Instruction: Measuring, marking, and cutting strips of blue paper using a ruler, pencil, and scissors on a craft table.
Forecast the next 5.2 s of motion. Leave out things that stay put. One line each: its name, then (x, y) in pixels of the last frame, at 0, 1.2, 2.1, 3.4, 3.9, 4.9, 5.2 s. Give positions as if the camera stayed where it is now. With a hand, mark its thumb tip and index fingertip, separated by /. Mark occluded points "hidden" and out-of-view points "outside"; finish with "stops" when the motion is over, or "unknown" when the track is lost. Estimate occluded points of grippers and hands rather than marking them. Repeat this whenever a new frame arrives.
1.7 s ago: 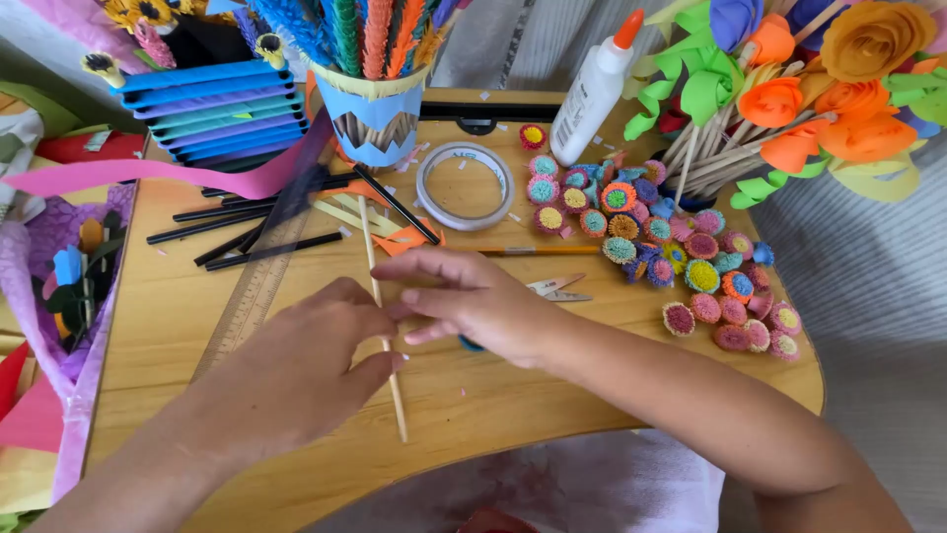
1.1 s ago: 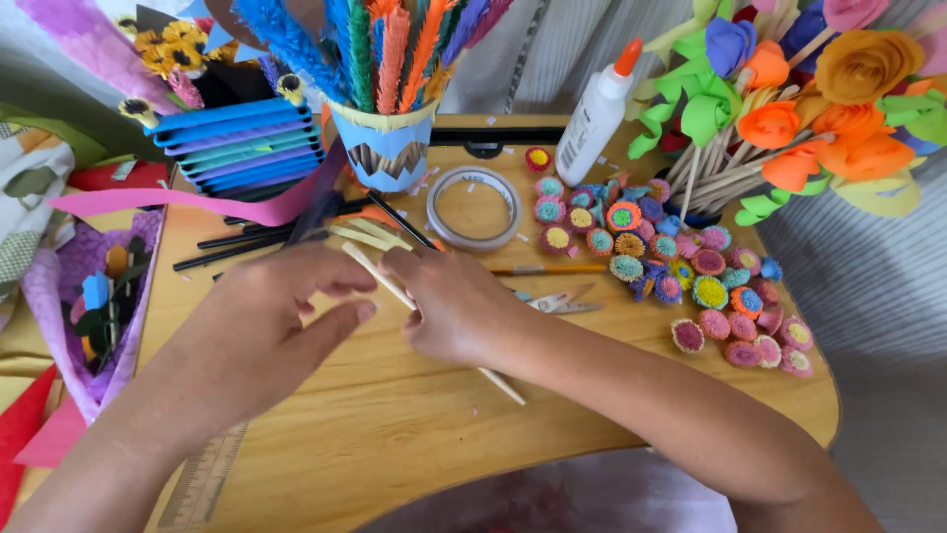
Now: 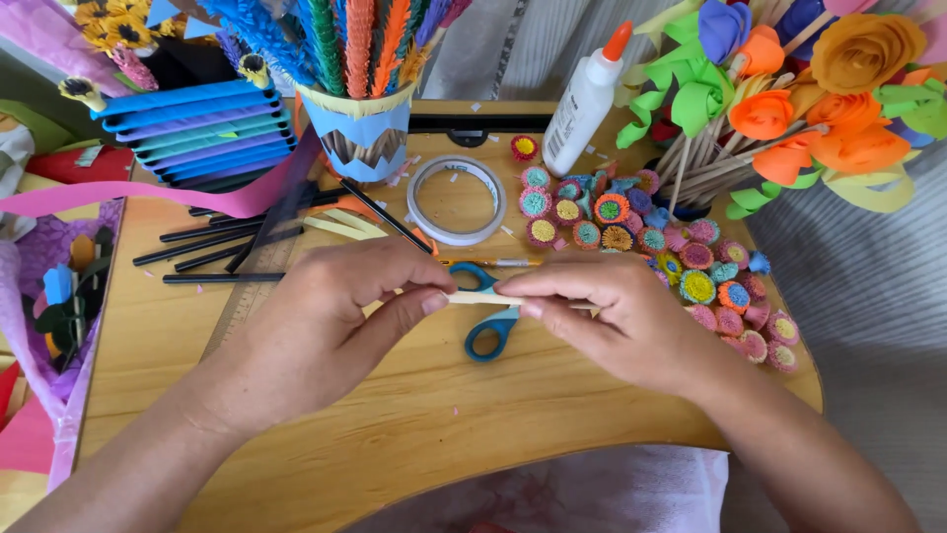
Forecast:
wooden stick: (555, 302) (607, 313) (618, 314) (634, 319) (613, 306) (558, 313) (549, 329)
left hand: (443, 297)/(454, 295) (478, 290)/(426, 320) (481, 293)/(430, 312) (476, 301)/(440, 300) (477, 275)/(475, 302) (466, 293)/(471, 285) (450, 262)/(472, 281)
right hand: (527, 304)/(499, 290) (533, 311)/(501, 301) (538, 306)/(501, 298) (551, 294)/(487, 296) (562, 291)/(493, 292) (530, 325)/(499, 302) (518, 325)/(494, 295)

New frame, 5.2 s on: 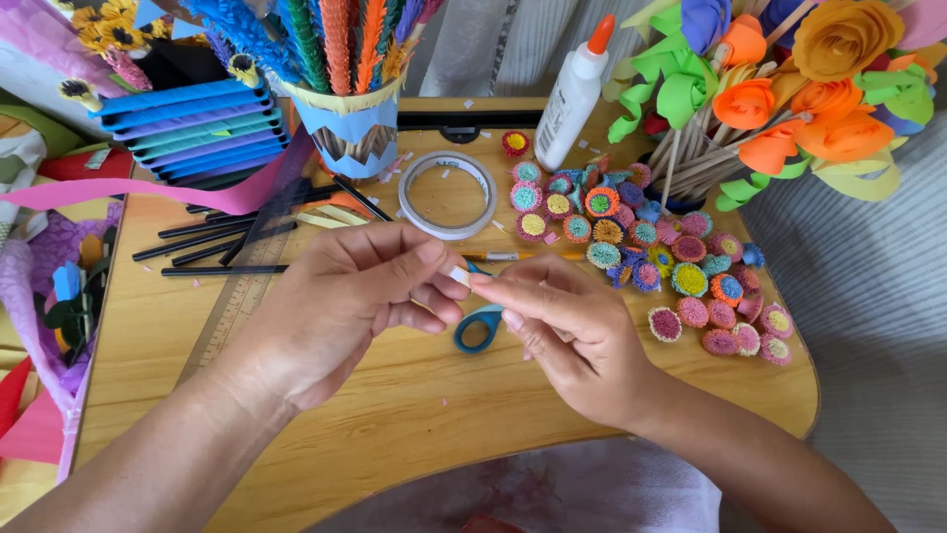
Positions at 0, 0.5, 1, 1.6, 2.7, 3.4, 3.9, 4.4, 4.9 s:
wooden stick: (533, 315) (528, 323) (553, 307) (533, 319) (413, 215) stops
light blue paper scrap: hidden hidden hidden hidden hidden hidden hidden (468, 480) (518, 426)
left hand: (436, 251)/(459, 270) (463, 262)/(454, 273) (511, 313)/(502, 282) (530, 388)/(533, 391) (380, 245)/(373, 247) (291, 311)/(290, 288) unknown
right hand: (505, 313)/(480, 283) (504, 317)/(475, 279) (550, 268)/(549, 205) (557, 243)/(569, 174) (523, 266)/(520, 205) (501, 328)/(484, 305) (484, 397)/(450, 374) (540, 310)/(521, 286) (532, 437)/(491, 324)

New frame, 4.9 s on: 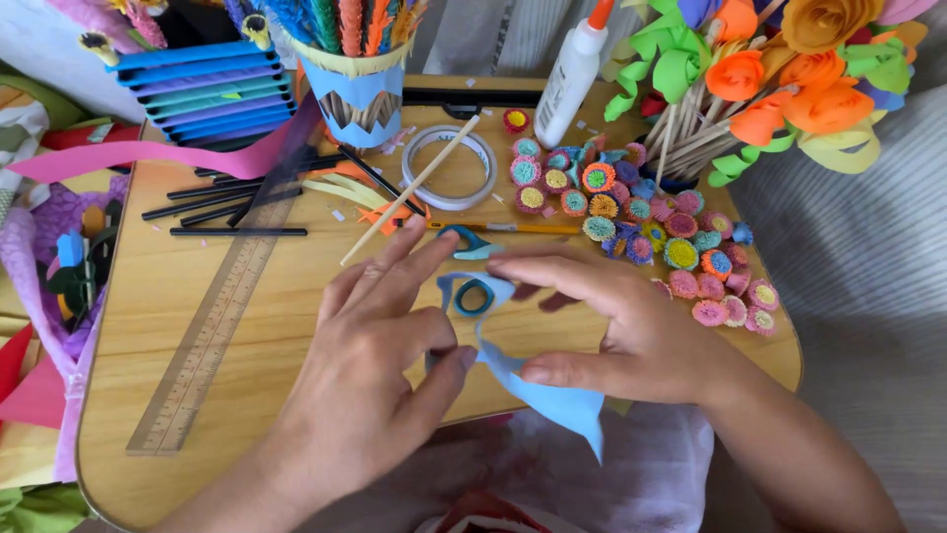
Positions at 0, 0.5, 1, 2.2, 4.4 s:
light blue paper scrap: (511, 370) (471, 291) (476, 322) (394, 346) (385, 401)
left hand: (467, 357)/(446, 374) (459, 343)/(444, 342) (402, 332)/(413, 329) (372, 337)/(372, 332) unknown
right hand: (524, 376)/(487, 271) (555, 295)/(541, 256) (592, 270)/(604, 193) (459, 318)/(465, 319) (408, 462)/(380, 442)

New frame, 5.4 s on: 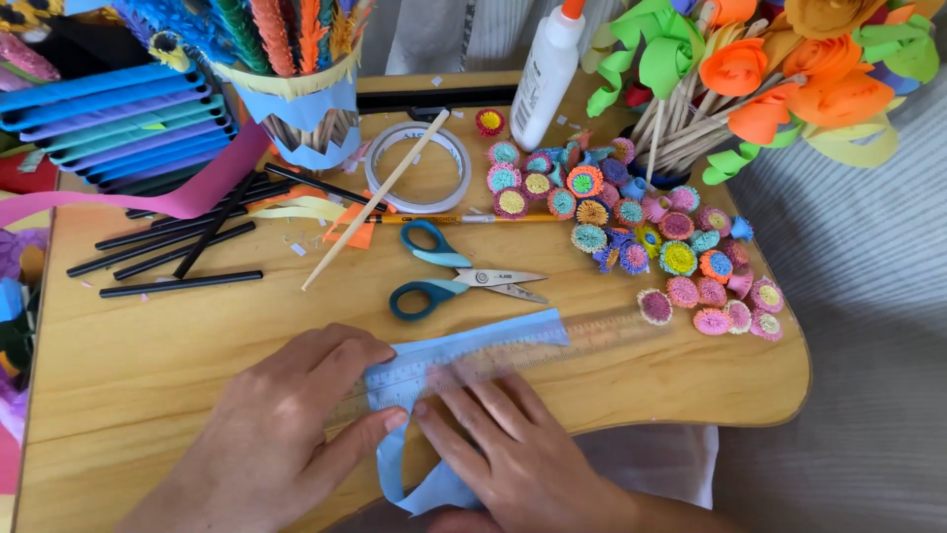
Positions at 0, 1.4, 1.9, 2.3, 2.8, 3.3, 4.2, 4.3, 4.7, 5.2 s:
light blue paper scrap: (414, 370) (385, 383) (382, 383) (371, 384) (388, 377) (450, 438) (386, 398) (383, 388) (387, 391) (417, 407)
clear plastic ruler: (473, 363) (412, 379) (412, 377) (405, 380) (421, 339) (450, 370) (460, 409) (463, 404) (453, 389) (446, 398)
left hand: (397, 413)/(389, 361) (325, 411)/(353, 373) (322, 412)/(351, 373) (306, 391)/(335, 366) (408, 504)/(376, 431) (357, 326)/(341, 331) (369, 472)/(392, 446) (382, 490)/(390, 444) (292, 450)/(344, 426) (403, 498)/(376, 451)
right hand: (424, 529)/(420, 408) (496, 417)/(500, 358) (500, 414)/(498, 366) (522, 391)/(502, 378) (551, 394)/(539, 369) (610, 438)/(600, 423) (534, 390)/(498, 354) (516, 464)/(492, 425) (432, 496)/(418, 484) (465, 491)/(447, 476)

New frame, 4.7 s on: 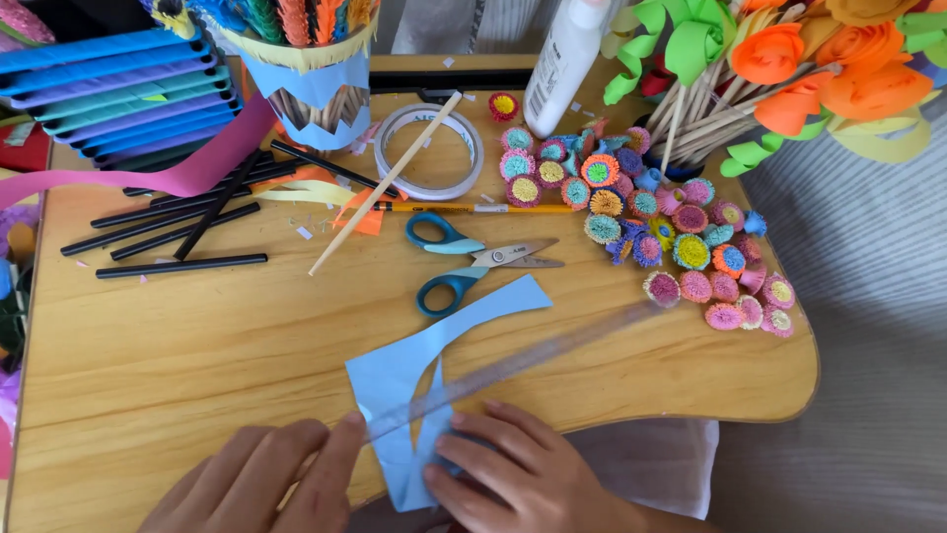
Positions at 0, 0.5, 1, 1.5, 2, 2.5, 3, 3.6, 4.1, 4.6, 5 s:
light blue paper scrap: (402, 382) (432, 399) (447, 382) (454, 393) (452, 408) (471, 365) (485, 336) (492, 324) (504, 331) stops
clear plastic ruler: (473, 382) (463, 392) (481, 379) (497, 385) (495, 378) (497, 355) (501, 332) (502, 319) stops
teal-handled scissors: (478, 261) (478, 261) (478, 261) (496, 251) (518, 256) (355, 344) (296, 372) stops
yellow pencil: (475, 207) (475, 207) (475, 207) (475, 207) (475, 207) (475, 207) (504, 205) (523, 180) (442, 289) (469, 319) (465, 295)
magenta quilled flower with pale yellow center: (524, 190) (524, 190) (524, 190) (524, 190) (524, 190) (524, 190) (524, 190) (501, 176) stops
pink quilled flower with turquoise center: (518, 164) (518, 164) (518, 164) (518, 164) (518, 164) (518, 164) (518, 164) (507, 142) (504, 141) (509, 155) (583, 190)
left hand: (306, 441)/(360, 417) (415, 491)/(387, 442) (437, 427)/(427, 404) (470, 300)/(491, 265) (484, 263)/(488, 269) (357, 338)/(355, 341) (464, 207)/(471, 212) (494, 194)/(480, 195) (417, 312)/(470, 282) (453, 332)/(482, 310) (468, 316)/(492, 296)
right hand: (447, 490)/(432, 478) (481, 486)/(462, 470) (486, 477)/(454, 435) (512, 469)/(477, 447) (489, 471)/(447, 439) (528, 482)/(475, 400) (540, 476)/(479, 380) (561, 456)/(485, 359) (516, 219)/(492, 169) (504, 209)/(487, 172) (541, 189)/(501, 133)

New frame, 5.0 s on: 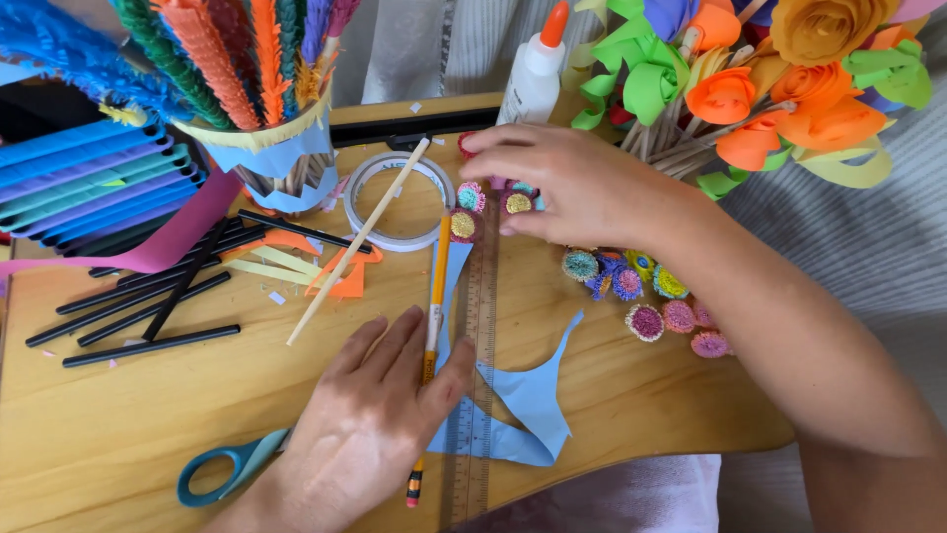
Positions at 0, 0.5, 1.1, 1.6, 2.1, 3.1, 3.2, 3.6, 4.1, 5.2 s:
light blue paper scrap: (471, 403) (471, 398) (472, 393) (470, 387) (458, 390) (460, 392) (459, 392) (456, 385) stops
clear plastic ruler: (475, 370) (474, 368) (473, 362) (472, 358) (474, 369) (476, 331) (471, 331) (476, 367) (470, 369) (464, 370)
yellow pencil: (431, 355) (439, 357) (435, 358) (431, 353) (416, 330) (417, 328) (417, 328) (414, 318) (414, 316) (417, 324)
magenta quilled flower with pale yellow center: (462, 225) (463, 225) (598, 223) (536, 272) stops
left hand: (438, 373)/(462, 350) (428, 384)/(459, 354) (419, 386)/(460, 352) (423, 382)/(456, 347) (436, 375)/(449, 334) (437, 377)/(449, 333) (437, 378)/(450, 329) (435, 384)/(444, 324) (426, 361)/(444, 324) (419, 362)/(445, 338)
right hand: (507, 229)/(461, 178) (477, 247)/(457, 224) (604, 240)/(587, 211) (503, 373)/(490, 312) (489, 411)/(470, 352) (465, 526)/(443, 509) (467, 521)/(444, 506) (460, 506)/(445, 488) (462, 442)/(473, 348) outside

